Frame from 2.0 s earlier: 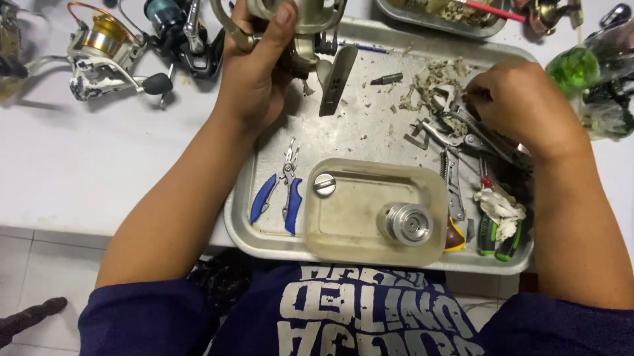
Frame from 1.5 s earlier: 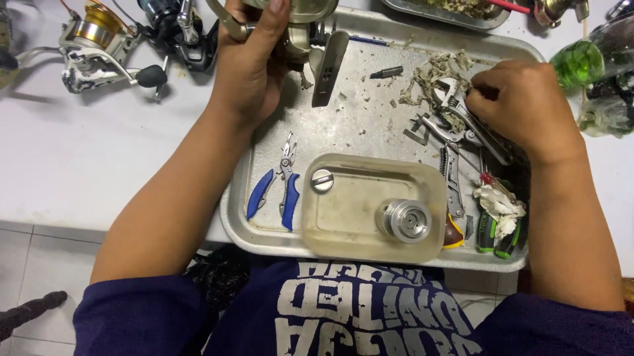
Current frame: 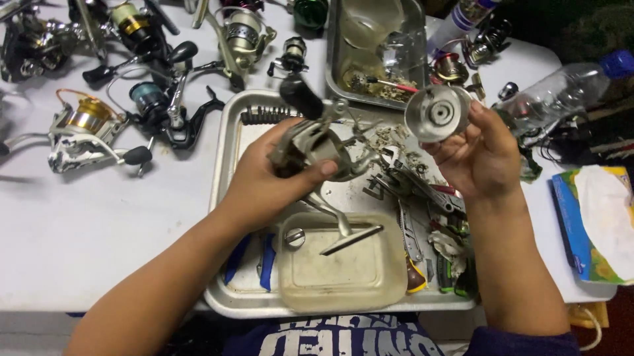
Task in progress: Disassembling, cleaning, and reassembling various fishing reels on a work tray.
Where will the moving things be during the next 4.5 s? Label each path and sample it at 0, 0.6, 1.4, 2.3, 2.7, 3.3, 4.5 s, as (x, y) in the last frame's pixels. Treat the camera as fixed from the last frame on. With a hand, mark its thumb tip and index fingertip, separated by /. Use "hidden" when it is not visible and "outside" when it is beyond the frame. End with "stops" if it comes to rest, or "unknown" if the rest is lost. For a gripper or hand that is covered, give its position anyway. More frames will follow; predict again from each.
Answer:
silver spinning reel body: (315, 153) (316, 158) (318, 153) (315, 155) (313, 155) (314, 159) (303, 166)
silver spool with blue-gray line: (438, 113) (392, 127) (384, 129) (395, 127) (392, 127) (383, 138) (342, 151)
left hand: (336, 169)/(327, 150) (332, 170)/(330, 140) (329, 163)/(331, 136) (333, 167)/(334, 140) (330, 167)/(333, 140) (338, 175)/(331, 141) (322, 193)/(325, 144)
right hand: (472, 107)/(448, 98) (419, 116)/(413, 112) (412, 137)/(407, 129) (422, 108)/(395, 103) (419, 119)/(397, 115) (405, 148)/(404, 137) (404, 190)/(381, 148)

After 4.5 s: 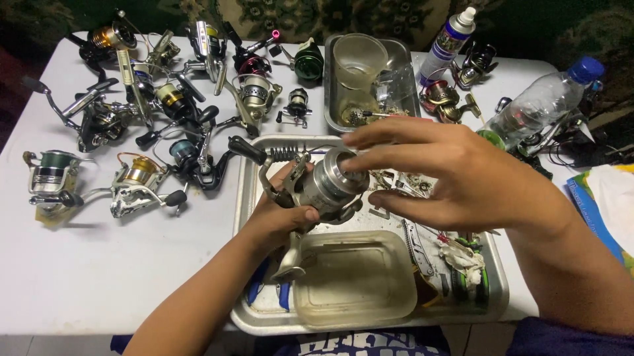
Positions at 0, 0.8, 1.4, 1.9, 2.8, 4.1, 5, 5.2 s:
silver spinning reel body: (302, 193) (305, 194) (306, 196) (311, 201) (263, 161) (309, 188) (318, 193) (321, 192)
silver spool with blue-gray line: (335, 178) (338, 186) (344, 187) (354, 193) (268, 120) (349, 185) (354, 190) (354, 187)
round silver drag knob: (305, 260) (305, 260) (305, 260) (305, 260) (304, 259) (370, 179) (369, 187) (371, 187)
left hand: (317, 213)/(321, 174) (327, 214)/(314, 175) (328, 220)/(316, 168) (332, 228)/(322, 176) (241, 144)/(260, 127) (328, 194)/(325, 172) (335, 206)/(331, 176) (319, 201)/(330, 176)
right hand: (371, 201)/(345, 170) (368, 207)/(333, 173) (363, 212)/(327, 173) (352, 120)/(355, 97) (321, 274)/(307, 265) (375, 197)/(378, 175) (375, 189)/(374, 182) (379, 180)/(373, 176)

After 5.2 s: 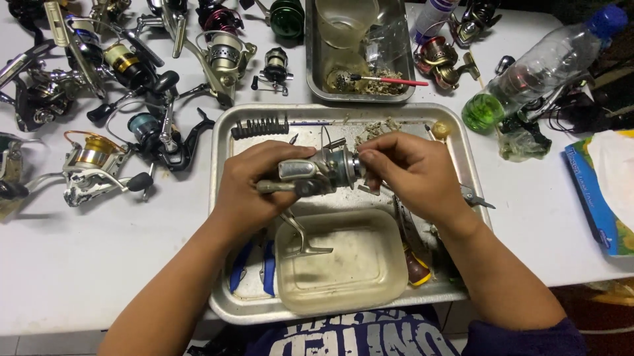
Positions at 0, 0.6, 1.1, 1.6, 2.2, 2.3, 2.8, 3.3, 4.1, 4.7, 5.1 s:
silver spinning reel body: (302, 173) (302, 185) (294, 183) (298, 185) (294, 182) (290, 176) (289, 172) (289, 171) (291, 180) (300, 178) (296, 177)
left hand: (300, 183)/(312, 154) (317, 195)/(311, 165) (314, 193)/(305, 163) (316, 196)/(305, 166) (316, 193)/(305, 163) (315, 188)/(302, 157) (313, 184)/(301, 154) (305, 176)/(296, 155) (304, 182)/(303, 157) (321, 181)/(314, 156) (295, 184)/(305, 155)
right hand: (367, 157)/(361, 152) (363, 168)/(364, 190) (373, 171)/(371, 196) (369, 167)/(366, 190) (368, 162)/(365, 192) (361, 170)/(358, 158) (359, 173)/(355, 154) (359, 177)/(361, 153) (360, 177)/(365, 165) (361, 159)/(376, 188) (359, 171)/(365, 177)

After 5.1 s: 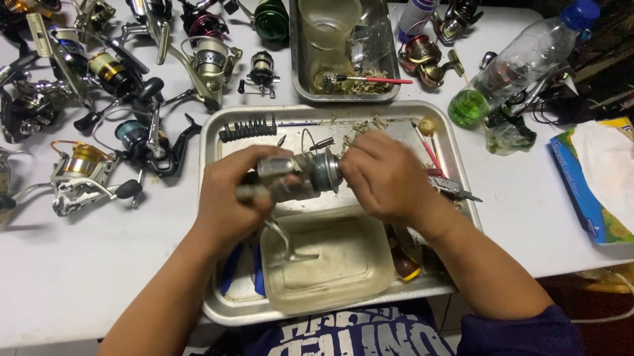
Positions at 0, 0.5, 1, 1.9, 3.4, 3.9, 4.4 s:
silver spinning reel body: (279, 176) (271, 175) (270, 177) (253, 141) (303, 104) (310, 93) (359, 73)
silver spool with blue-gray line: (321, 170) (312, 170) (310, 173) (258, 104) (307, 52) (300, 43) (380, 14)
round silver drag knob: (340, 168) (334, 164) (333, 166) (262, 81) hidden (295, 5) outside
crumpled dirty white tissue: hidden hidden hidden (447, 224) (506, 108) (364, 104) (359, 103)
left hand: (278, 183)/(288, 154) (285, 167)/(278, 159) (284, 165)/(261, 185) (229, 101)/(267, 96) (274, 87)/(311, 85) (266, 71)/(261, 64) (366, 107)/(345, 38)
right hand: (342, 168)/(349, 174) (340, 163)/(341, 157) (333, 180)/(338, 147) (421, 162)/(411, 145) (555, 89)/(535, 77) (380, 109)/(367, 73) (418, 84)/(412, 92)

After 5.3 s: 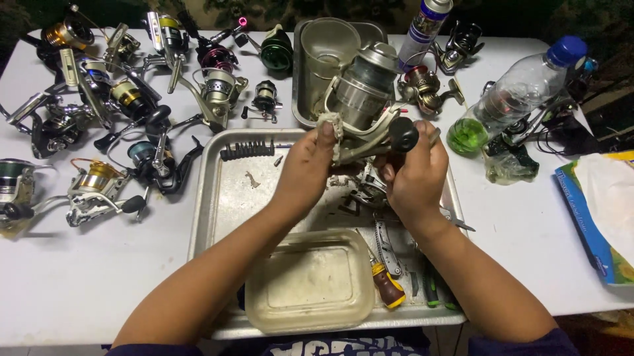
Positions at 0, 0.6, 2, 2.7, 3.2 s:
silver spinning reel body: (355, 133) (351, 134) (333, 143) (346, 151) (342, 153)
silver spool with blue-gray line: (365, 81) (362, 86) (346, 92) (349, 102) (342, 111)
round silver drag knob: (381, 52) (376, 56) (359, 65) (355, 72) (346, 85)
crumpled dirty white tissue: (331, 133) (326, 138) (306, 142) (279, 123) (297, 128)
left hand: (324, 128)/(339, 162) (323, 151)/(344, 135) (317, 130)/(333, 146) (280, 118)/(289, 106) (321, 140)/(329, 139)
right hand: (418, 123)/(398, 142) (408, 126)/(390, 137) (395, 128)/(378, 141) (406, 117)/(386, 141) (400, 126)/(389, 148)

